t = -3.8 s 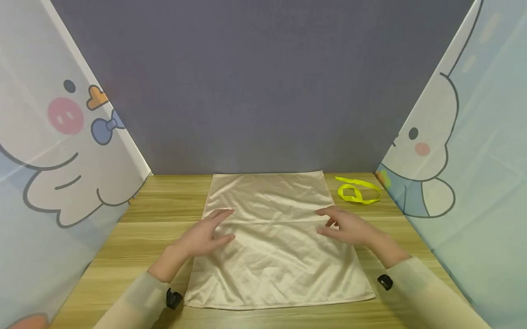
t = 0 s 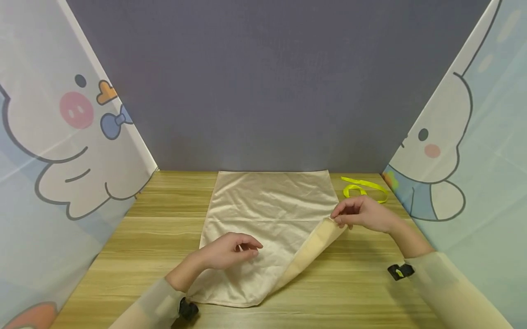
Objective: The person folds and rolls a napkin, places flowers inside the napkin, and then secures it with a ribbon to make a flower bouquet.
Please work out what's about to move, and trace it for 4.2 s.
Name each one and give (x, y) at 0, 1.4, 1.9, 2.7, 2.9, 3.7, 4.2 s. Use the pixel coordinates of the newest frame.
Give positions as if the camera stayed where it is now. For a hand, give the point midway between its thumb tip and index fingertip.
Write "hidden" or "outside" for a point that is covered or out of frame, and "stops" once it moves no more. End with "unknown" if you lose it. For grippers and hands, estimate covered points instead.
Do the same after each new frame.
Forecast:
beige satin napkin: (272, 232) (263, 228) (259, 223) (248, 217) (247, 216) (241, 212) (240, 211)
left hand: (258, 256) (255, 254) (238, 244) (215, 229) (211, 228) (204, 220) (201, 219)
right hand: (339, 224) (312, 180) (294, 166) (249, 151) (244, 151) (237, 149) (232, 153)

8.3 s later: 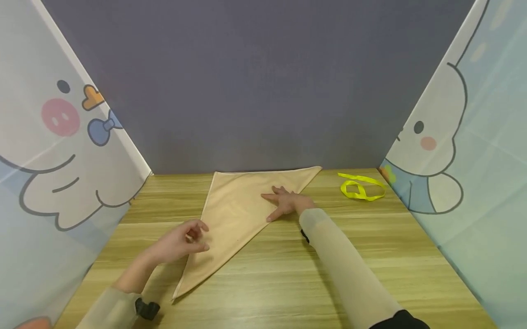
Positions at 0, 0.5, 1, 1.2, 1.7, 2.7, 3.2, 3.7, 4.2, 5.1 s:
left hand: (204, 247) (218, 241) (219, 249) stops

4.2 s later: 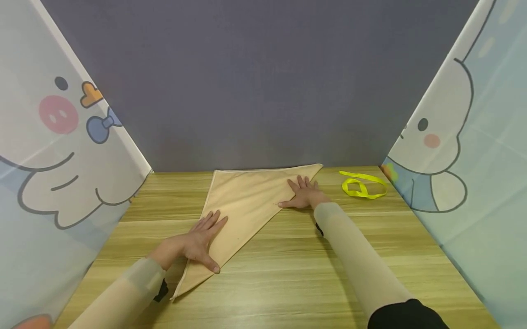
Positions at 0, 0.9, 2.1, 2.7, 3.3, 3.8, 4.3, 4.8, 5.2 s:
beige satin napkin: (237, 212) (241, 213) (253, 213) stops
right hand: (283, 193) (295, 188) (300, 191) (299, 193) (281, 193) (239, 253) (221, 283) (215, 298) (213, 296)

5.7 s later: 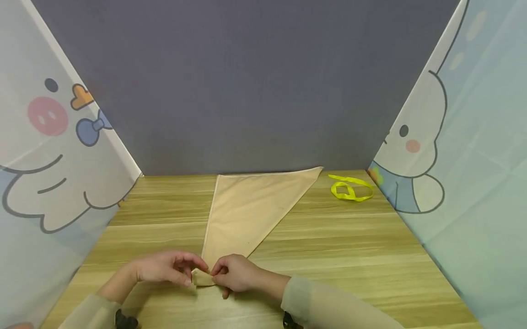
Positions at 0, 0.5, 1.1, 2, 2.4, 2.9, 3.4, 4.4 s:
left hand: (192, 284) (194, 276) (197, 274) (197, 288) (201, 277) (205, 270) (206, 272) (205, 274)

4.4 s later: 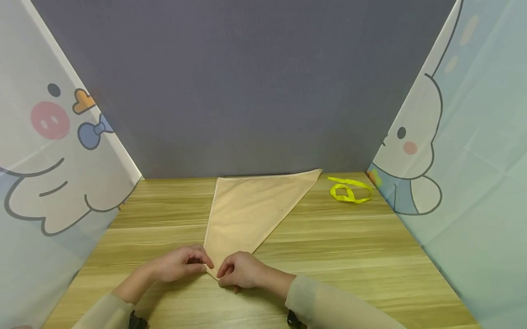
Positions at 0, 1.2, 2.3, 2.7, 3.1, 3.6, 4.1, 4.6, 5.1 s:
left hand: (205, 276) (208, 265) (206, 266) (207, 265) (208, 261) (208, 260) (210, 264) (211, 263) (213, 260)
right hand: (215, 291) (219, 282) (218, 287) (220, 284) (222, 278) (223, 278) (224, 278) (222, 282) (225, 275)

